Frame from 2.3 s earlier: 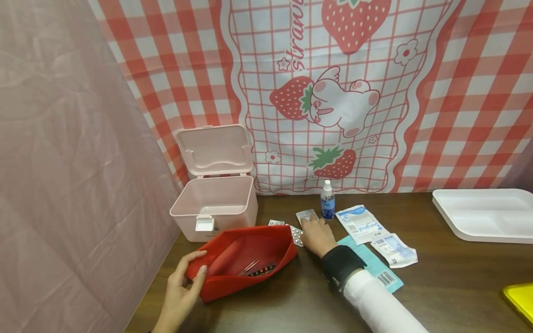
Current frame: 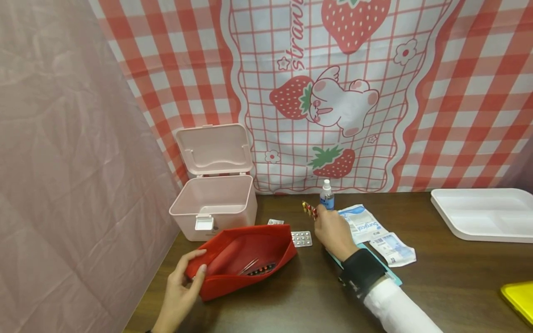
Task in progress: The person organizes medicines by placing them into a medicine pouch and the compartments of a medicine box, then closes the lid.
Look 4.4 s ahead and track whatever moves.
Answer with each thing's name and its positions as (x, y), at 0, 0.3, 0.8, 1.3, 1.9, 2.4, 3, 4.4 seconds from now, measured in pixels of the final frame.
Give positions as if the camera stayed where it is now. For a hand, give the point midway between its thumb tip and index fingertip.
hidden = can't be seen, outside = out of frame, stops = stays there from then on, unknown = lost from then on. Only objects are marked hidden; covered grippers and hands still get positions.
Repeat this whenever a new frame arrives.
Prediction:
red and yellow capsule blister pack: (310, 209) (305, 206) (287, 202) (252, 223) (239, 263) (244, 269) (248, 271) (263, 267)
right hand: (324, 218) (319, 212) (302, 208) (272, 225) (256, 257) (256, 262) (261, 264) (265, 228)

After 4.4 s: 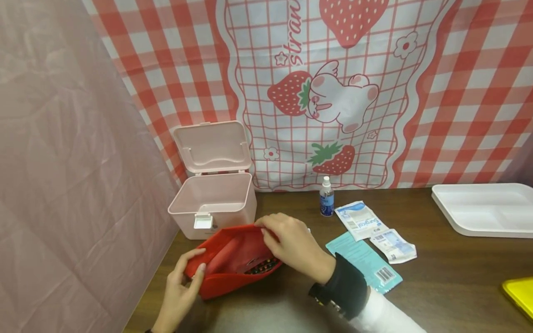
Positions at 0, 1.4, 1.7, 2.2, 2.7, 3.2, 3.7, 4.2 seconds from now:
silver pill blister pack: hidden (295, 236) (294, 236) (295, 237) (296, 235) (297, 236) (298, 224) (297, 211)
right hand: (264, 227) (301, 230) (299, 234) (302, 236) (304, 236) (305, 232) (307, 222) (307, 209)

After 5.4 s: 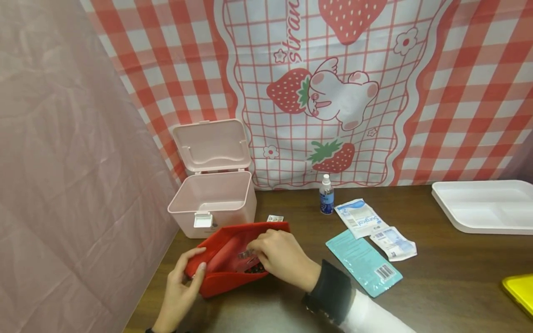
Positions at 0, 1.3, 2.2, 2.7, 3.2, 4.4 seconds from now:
right hand: (258, 249) (269, 244) (299, 211) (293, 219) (279, 221) (283, 224)

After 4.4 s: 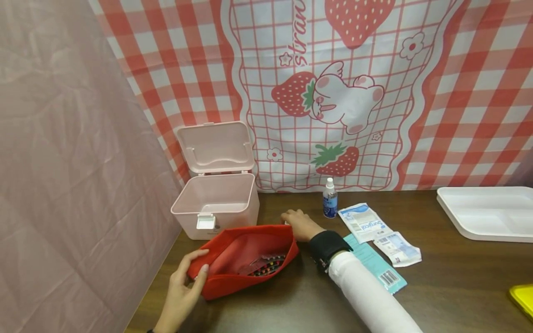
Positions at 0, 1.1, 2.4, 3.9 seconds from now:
silver pill blister pack: (286, 223) (303, 239) (276, 213) (249, 270)
right hand: (286, 227) (305, 234) (288, 213) (261, 263)

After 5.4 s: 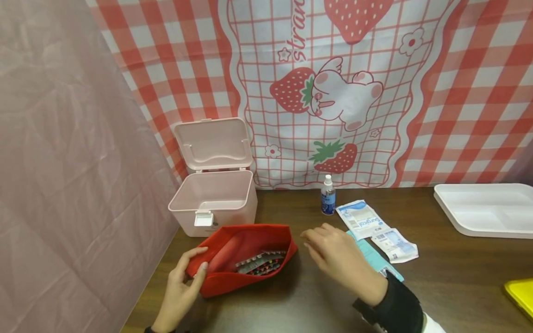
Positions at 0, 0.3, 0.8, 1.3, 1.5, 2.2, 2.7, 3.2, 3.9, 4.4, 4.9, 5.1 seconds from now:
teal flat packet: (372, 258) (372, 258) (347, 251) (346, 251) (348, 251) (350, 240) (349, 235) (332, 222) (268, 235) (244, 250) (239, 257) (242, 254)
right hand: (309, 240) (334, 246) (353, 260) (353, 260) (355, 258) (369, 255) (367, 242) (348, 226) (292, 236) (265, 245) stops

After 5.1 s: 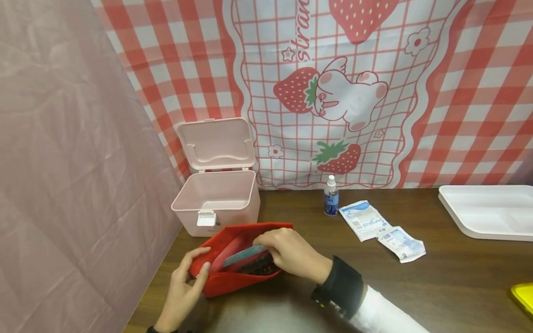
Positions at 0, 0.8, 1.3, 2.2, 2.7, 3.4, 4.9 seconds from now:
right hand: (265, 246) (265, 247) (262, 248) (258, 245) (263, 244) (312, 227) (363, 226)

